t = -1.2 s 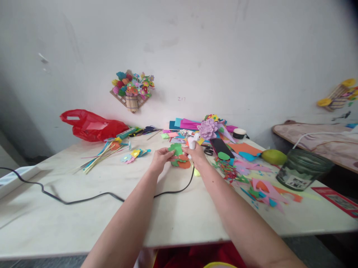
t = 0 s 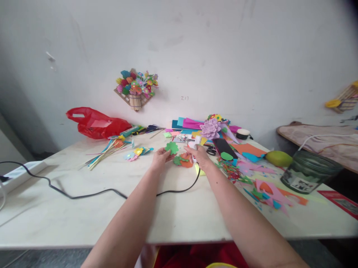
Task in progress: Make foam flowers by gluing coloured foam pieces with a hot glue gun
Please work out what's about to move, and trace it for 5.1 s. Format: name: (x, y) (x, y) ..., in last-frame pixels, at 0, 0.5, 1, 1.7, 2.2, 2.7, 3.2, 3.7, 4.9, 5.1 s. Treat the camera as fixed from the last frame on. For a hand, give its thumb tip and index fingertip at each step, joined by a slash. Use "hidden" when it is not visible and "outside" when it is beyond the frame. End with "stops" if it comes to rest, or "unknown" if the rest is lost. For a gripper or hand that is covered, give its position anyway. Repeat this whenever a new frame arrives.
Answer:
white hot glue gun: (193, 145) (188, 145) stops
right hand: (186, 147)/(187, 151) (183, 151)/(185, 154) (182, 150)/(185, 156) stops

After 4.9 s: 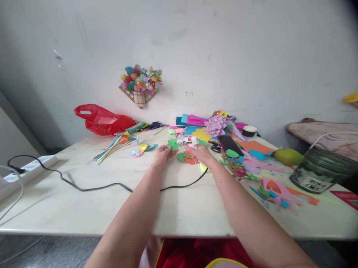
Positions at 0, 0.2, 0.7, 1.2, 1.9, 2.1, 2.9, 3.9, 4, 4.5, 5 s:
white hot glue gun: (191, 141) (191, 142) (192, 141) (186, 140) (165, 153) (168, 154) (168, 154) hidden hidden hidden hidden
green foam flower cutout: (173, 144) (173, 145) (172, 143) (162, 136) (164, 132) (166, 133) (172, 138) (179, 144) (180, 144) (182, 146) (183, 146)
small yellow foam circle: hidden hidden hidden hidden hidden hidden hidden (193, 138) (192, 139) (187, 142) (186, 144)
left hand: (173, 147)/(169, 148) (173, 146)/(169, 148) (172, 145)/(168, 147) (162, 139)/(161, 139) (162, 136)/(161, 137) (165, 137)/(164, 137) (172, 140)/(171, 141) (178, 146)/(177, 146) (179, 146)/(178, 146) (181, 148)/(181, 148) (181, 148)/(182, 148)
right hand: (186, 147)/(189, 154) (185, 147)/(190, 154) (186, 146)/(189, 153) (185, 148)/(184, 146) (168, 157)/(169, 155) (180, 146)/(181, 149) (195, 151)/(194, 152) (193, 141)/(193, 144) (194, 140)/(193, 144) (189, 143)/(188, 142) (186, 144)/(184, 143)

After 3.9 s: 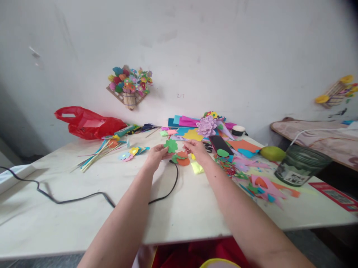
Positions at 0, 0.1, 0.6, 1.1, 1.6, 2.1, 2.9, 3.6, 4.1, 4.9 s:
green foam flower cutout: (171, 146) (171, 146) (174, 148) (175, 149) (175, 149) (174, 148) (177, 148) stops
small yellow foam circle: (184, 140) (184, 140) (179, 144) (178, 146) (177, 148) (176, 150) (178, 148) stops
left hand: (170, 148)/(169, 149) (171, 149)/(170, 149) (173, 150)/(173, 150) (173, 150)/(174, 151) (173, 150)/(174, 150) (172, 150)/(172, 150) (174, 150)/(175, 150) (177, 152)/(173, 152) stops
right hand: (184, 142)/(185, 146) (186, 141)/(184, 145) (180, 145)/(180, 144) (178, 146)/(176, 145) (177, 147)/(176, 144) (178, 145)/(176, 143) (181, 142)/(178, 143) (180, 144)/(180, 150) stops

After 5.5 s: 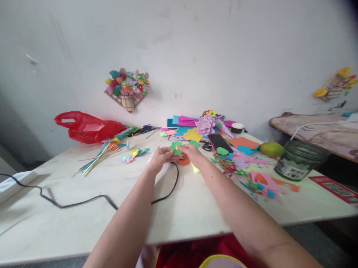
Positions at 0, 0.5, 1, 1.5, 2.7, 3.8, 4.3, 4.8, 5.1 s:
green foam flower cutout: (177, 148) (174, 151) (172, 150) (172, 153) (170, 151) (172, 152) (171, 153) (173, 150) (175, 150)

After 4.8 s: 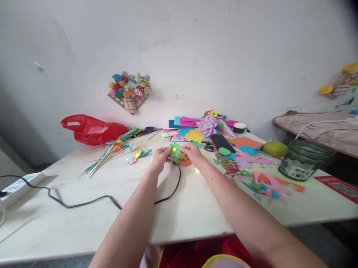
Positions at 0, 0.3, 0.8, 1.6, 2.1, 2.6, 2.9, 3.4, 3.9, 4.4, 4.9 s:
left hand: (172, 147)/(174, 152) (174, 147)/(175, 152) (174, 151)/(172, 153) (176, 153)/(175, 154) (176, 153)/(175, 154) (177, 154)/(176, 156) (176, 153)/(176, 154) (178, 155)/(176, 156) (178, 154)/(176, 156) (179, 154)/(176, 157) (176, 149)/(175, 156)

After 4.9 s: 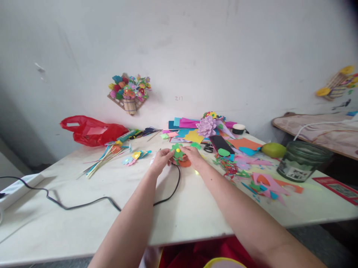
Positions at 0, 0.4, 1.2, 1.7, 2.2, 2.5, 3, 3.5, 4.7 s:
green foam flower cutout: (178, 151) (176, 150) (173, 152) (174, 153) (174, 155) (173, 155) (173, 153) (172, 152) (126, 159)
small yellow foam circle: (178, 150) (176, 149) (175, 151) (175, 152) (174, 153) (174, 152) (173, 151) (172, 151) (127, 160)
left hand: (175, 150)/(175, 157) (174, 150)/(174, 155) (176, 153)/(176, 155) (174, 150)/(173, 155) (174, 151)/(173, 156) (174, 151)/(173, 155) (177, 153)/(176, 154) (168, 148)/(167, 153) (123, 158)/(122, 159)

